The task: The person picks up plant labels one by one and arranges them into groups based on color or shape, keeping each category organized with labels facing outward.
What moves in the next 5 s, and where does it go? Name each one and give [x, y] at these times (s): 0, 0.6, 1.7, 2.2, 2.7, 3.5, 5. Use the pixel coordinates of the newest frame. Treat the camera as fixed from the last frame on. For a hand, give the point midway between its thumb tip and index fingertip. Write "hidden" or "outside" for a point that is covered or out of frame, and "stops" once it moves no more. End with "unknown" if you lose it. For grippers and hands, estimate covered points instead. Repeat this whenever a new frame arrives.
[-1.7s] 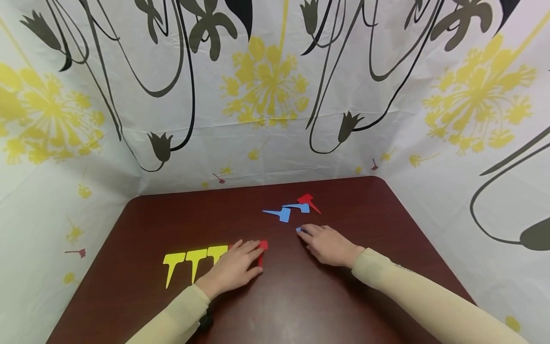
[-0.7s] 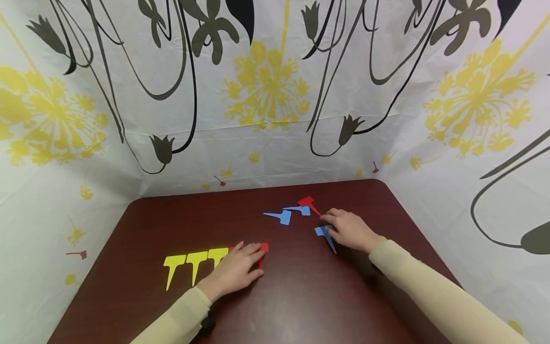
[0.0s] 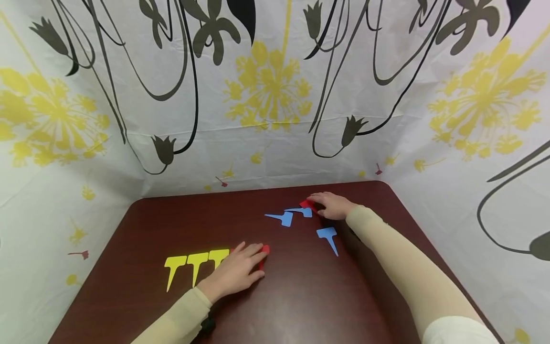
red T-shaped plant label: [308, 204] [318, 208] [320, 204] [298, 223] [298, 240] [296, 240] [282, 248]
right hand: [319, 206] [325, 210] [329, 213] [312, 233] [312, 246] [305, 246] [293, 255]

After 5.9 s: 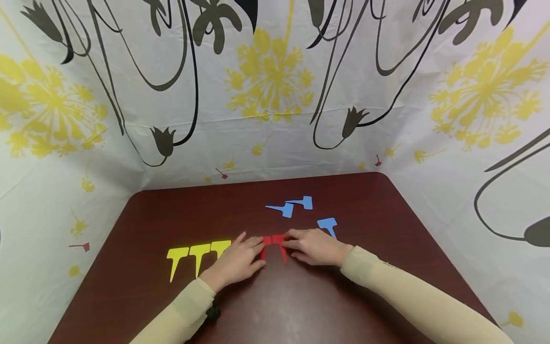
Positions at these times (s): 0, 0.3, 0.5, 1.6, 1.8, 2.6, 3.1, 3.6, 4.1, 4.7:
blue T-shaped plant label: [284, 209] [284, 209] [284, 209] [289, 216] [290, 216] [290, 215] [293, 215] [295, 213] [297, 218] [299, 226]
right hand: [291, 251] [290, 246] [292, 231] [302, 223] [301, 222] [296, 221] [298, 219] [300, 216] [304, 223] [306, 232]

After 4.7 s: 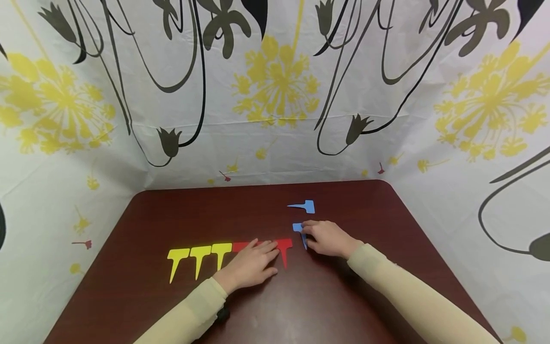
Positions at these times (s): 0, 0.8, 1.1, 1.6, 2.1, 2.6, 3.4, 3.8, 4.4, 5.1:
blue T-shaped plant label: [301, 230] [302, 241] [302, 244] stops
blue T-shaped plant label: [306, 206] [306, 206] [306, 206] [306, 206] [306, 206] [304, 209] [305, 219] [306, 217] [311, 220] [311, 221]
right hand: [308, 237] [309, 249] [309, 254] [309, 248] [314, 216] [312, 219] [309, 220] [310, 225] [317, 232] [313, 232]

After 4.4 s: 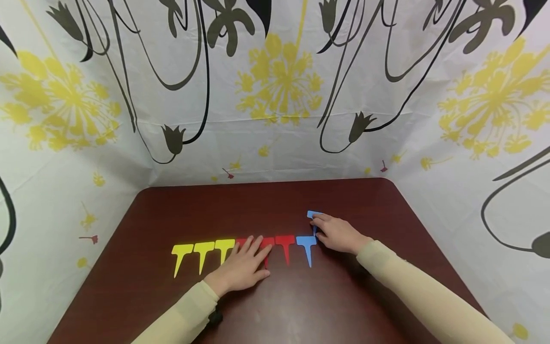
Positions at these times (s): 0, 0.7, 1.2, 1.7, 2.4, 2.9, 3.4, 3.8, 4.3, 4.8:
blue T-shaped plant label: hidden hidden [326, 227] [335, 224] hidden hidden [345, 225] stops
blue T-shaped plant label: [314, 217] [314, 218] [316, 219] [316, 219] [314, 219] [318, 223] [320, 231] [321, 235] [322, 238] [323, 241]
right hand: [319, 229] [315, 229] [328, 228] [340, 231] [322, 224] [325, 233] [326, 244] [327, 248] stops

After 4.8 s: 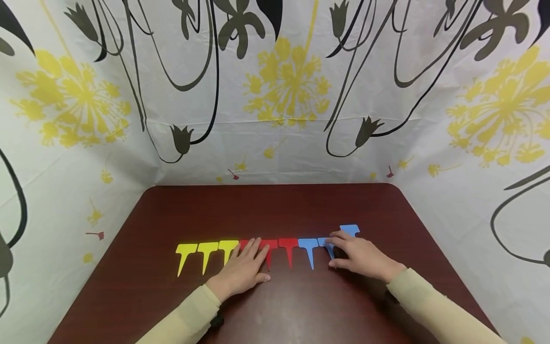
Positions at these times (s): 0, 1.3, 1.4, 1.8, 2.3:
blue T-shaped plant label: [351, 230] [350, 239] stops
right hand: [334, 253] [356, 249] [356, 250] [356, 252] [356, 254]

